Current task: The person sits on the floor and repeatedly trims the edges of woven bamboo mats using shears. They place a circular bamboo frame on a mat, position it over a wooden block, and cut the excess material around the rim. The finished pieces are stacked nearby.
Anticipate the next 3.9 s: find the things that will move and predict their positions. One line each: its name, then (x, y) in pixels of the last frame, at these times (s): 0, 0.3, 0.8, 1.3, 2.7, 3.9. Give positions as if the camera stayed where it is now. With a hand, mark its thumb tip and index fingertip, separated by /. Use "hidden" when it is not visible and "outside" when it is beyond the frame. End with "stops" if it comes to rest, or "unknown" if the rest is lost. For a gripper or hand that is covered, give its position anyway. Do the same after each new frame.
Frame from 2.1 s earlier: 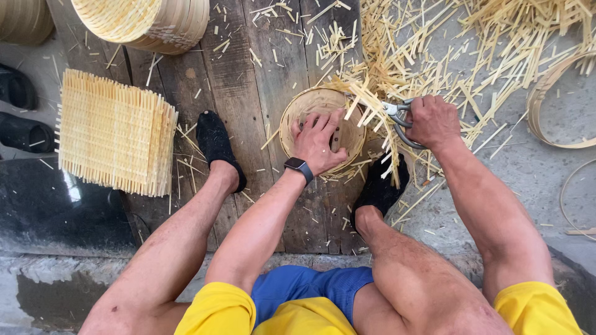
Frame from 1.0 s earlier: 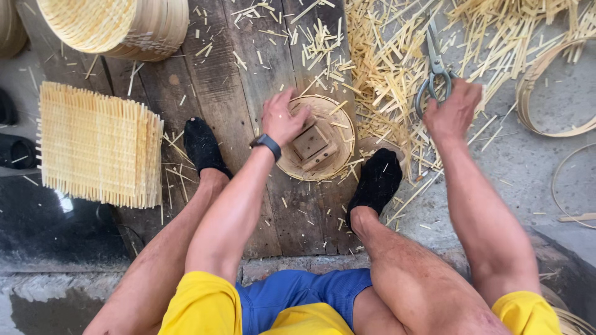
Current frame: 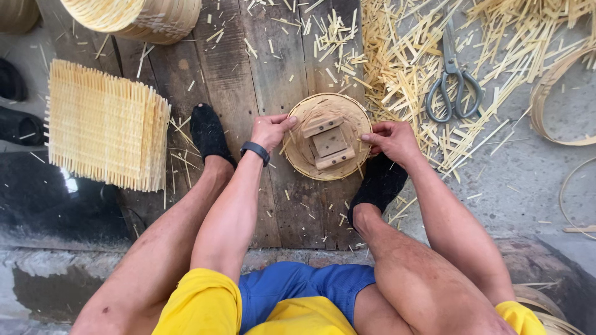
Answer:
round woven bamboo tray: (328, 136) (328, 139) (322, 122) (331, 110) (274, 109) outside
round wooden block: (328, 140) (319, 145) (311, 131) (302, 176) (280, 198) (185, 211)
left hand: (292, 120)/(286, 116) (293, 116)/(287, 114) (297, 147)/(303, 146) (320, 135)/(310, 108) (205, 86)/(221, 87) (143, 42)/(151, 24)
right hand: (362, 137)/(367, 135) (365, 138)/(368, 137) (350, 142)/(353, 149) (323, 164)/(372, 93) (358, 163)/(363, 146) (371, 151)/(369, 146)

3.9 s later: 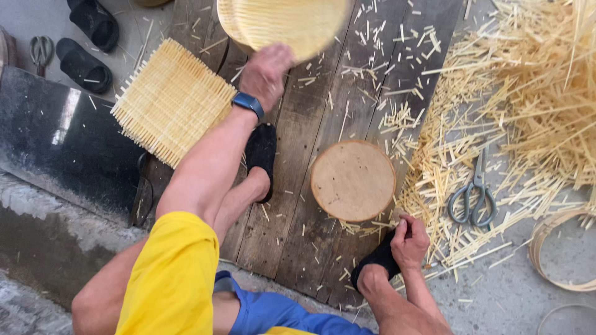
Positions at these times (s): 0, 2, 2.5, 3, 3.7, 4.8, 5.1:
round woven bamboo tray: (289, 17) (272, 13) stops
woven bamboo mat: (172, 100) (345, 120) (362, 175) (362, 167) (384, 191) stops
bamboo hoop: hidden hidden hidden hidden outside (441, 222) (428, 197)
bunch of bamboo hoops: (566, 249) (566, 249) (566, 249) (566, 249) outside (562, 314) (562, 314)
left hand: (277, 59)/(292, 51) (308, 171)/(334, 164) (326, 169)/(322, 160) (325, 165)/(321, 157) (351, 150)/(328, 112) (382, 144)/(386, 161) (362, 136)/(368, 153)
right hand: (403, 220)/(402, 216) (421, 191)/(407, 189) (402, 195)/(405, 187) (553, 247)/(594, 249) outside (559, 220)/(540, 186) (557, 219)/(522, 193)

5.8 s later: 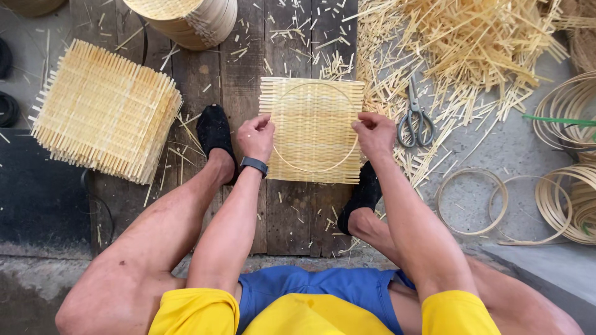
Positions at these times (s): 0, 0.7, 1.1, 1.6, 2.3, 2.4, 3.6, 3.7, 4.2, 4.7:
woven bamboo mat: (311, 129) (311, 129) (311, 129) (311, 129) (314, 105) (313, 103) (306, 138) (303, 137) (302, 138) (335, 98)
bamboo hoop: (314, 128) (309, 121) (311, 124) (312, 134) (313, 121) (312, 119) (308, 144) (306, 142) (304, 143) (332, 107)
left hand: (272, 122)/(269, 115) (271, 123)/(268, 116) (272, 129)/(266, 121) (273, 135)/(268, 130) (305, 86)/(305, 82) (306, 86)/(307, 81) (302, 96)/(296, 101) (301, 94)/(293, 99) (282, 95)/(284, 107) (323, 115)/(303, 104)
right hand: (353, 123)/(359, 115) (347, 115)/(353, 109) (349, 120)/(357, 114) (349, 129)/(356, 123) (296, 167)/(287, 131) (289, 161)/(285, 127) (322, 96)/(328, 112) (310, 88)/(315, 96) (287, 94)/(296, 102) (465, 116)/(468, 117)

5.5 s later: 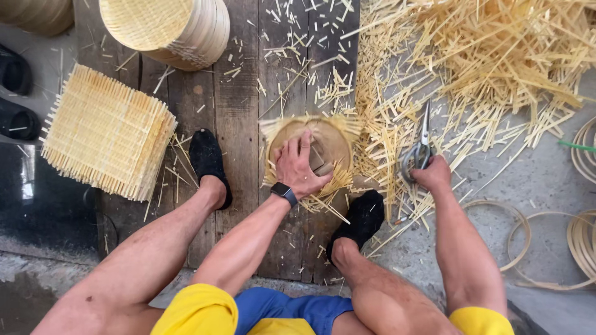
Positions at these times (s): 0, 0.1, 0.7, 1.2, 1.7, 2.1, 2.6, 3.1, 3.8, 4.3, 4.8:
metal shears: (421, 146) (422, 146) (353, 168) (366, 152) (376, 146) (367, 145) (378, 149) (378, 150) (368, 145) (376, 152) (375, 151)
round wooden block: (312, 151) (313, 146) (311, 151) (316, 153) (321, 155) (319, 156) (320, 159) (319, 160) (318, 160) (320, 161) (315, 158)
left hand: (330, 175)/(307, 128) (330, 172)/(308, 128) (323, 173)/(300, 129) (317, 178)/(319, 129) (312, 181)/(335, 139) (312, 184)/(336, 141) (328, 182)/(319, 138) (313, 193)/(333, 153) (328, 179)/(318, 133) (315, 190)/(337, 148) (334, 176)/(314, 137)
right hand: (413, 170)/(429, 161) (410, 169)/(416, 163) (340, 183)/(349, 187) (378, 166)/(394, 160) (393, 154)/(399, 151) (383, 153)/(396, 152) (392, 153)/(402, 154) (389, 157)/(405, 154) (382, 152)/(396, 149) (389, 156)/(398, 150) (383, 160)/(400, 152)

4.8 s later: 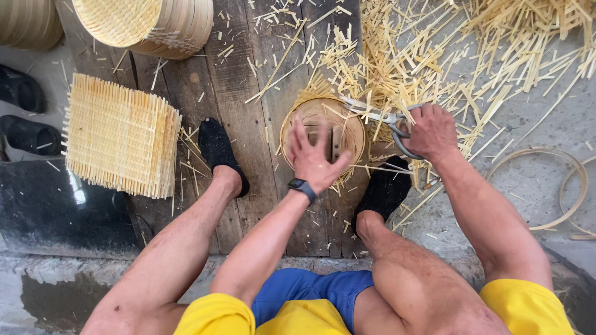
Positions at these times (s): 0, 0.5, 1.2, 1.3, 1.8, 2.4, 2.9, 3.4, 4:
metal shears: (390, 119) (386, 119) (386, 122) (385, 119) (383, 119) (431, 154) (455, 85) (439, 94) (439, 94)
round wooden block: (323, 138) (330, 141) (328, 143) (327, 141) (324, 142) (330, 143) (335, 139) (343, 148) (338, 150)
woven bamboo mat: (323, 138) (330, 141) (328, 143) (327, 141) (324, 142) (329, 144) (334, 140) (341, 149) (338, 149)
bamboo hoop: (323, 138) (330, 141) (328, 143) (327, 141) (324, 142) (329, 144) (334, 140) (341, 149) (338, 149)
left hand: (346, 154)/(319, 115) (337, 173)/(345, 137) (342, 173)/(338, 123) (350, 163)/(321, 117) (332, 172)/(345, 128) (334, 173)/(352, 133) (325, 106)/(317, 97) (353, 110)/(347, 106) (305, 138)/(300, 135)
right hand: (400, 128)/(419, 116) (397, 129)/(417, 114) (405, 125)/(416, 118) (401, 127)/(415, 115) (396, 128)/(414, 117) (427, 167)/(441, 166) (440, 103)/(466, 102) (370, 138)/(374, 139) (373, 143)/(376, 144)

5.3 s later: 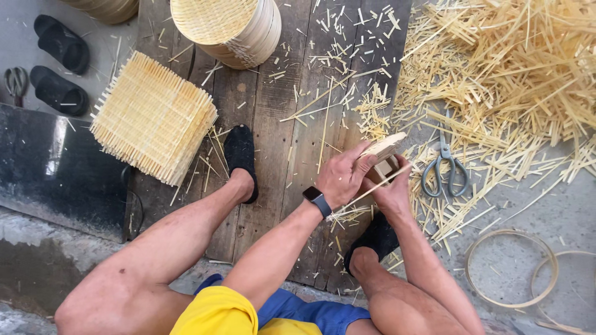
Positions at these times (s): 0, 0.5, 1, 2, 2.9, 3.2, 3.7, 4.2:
round wooden block: (382, 164) (389, 172) (342, 144) stops
woven bamboo mat: (380, 149) (304, 129) (306, 143) (339, 137) (203, 11) (209, 27) (209, 27) hidden
bamboo hoop: (380, 149) (304, 129) (306, 143) (339, 137) (203, 11) (209, 27) (209, 27) hidden
left hand: (375, 159)/(371, 140) (263, 102)/(271, 124) (264, 106)/(275, 110) (333, 181)/(351, 167) (228, 44)/(229, 32) (211, 100)/(173, 69) (179, 136)/(180, 134) (101, 66)/(96, 58)
right hand: (359, 176)/(398, 154) (404, 193)/(396, 169) (419, 190)/(408, 175) (368, 196)/(366, 195) (367, 198)/(367, 196) (369, 196)/(368, 194) (368, 198)/(369, 196) (372, 190)/(371, 188)

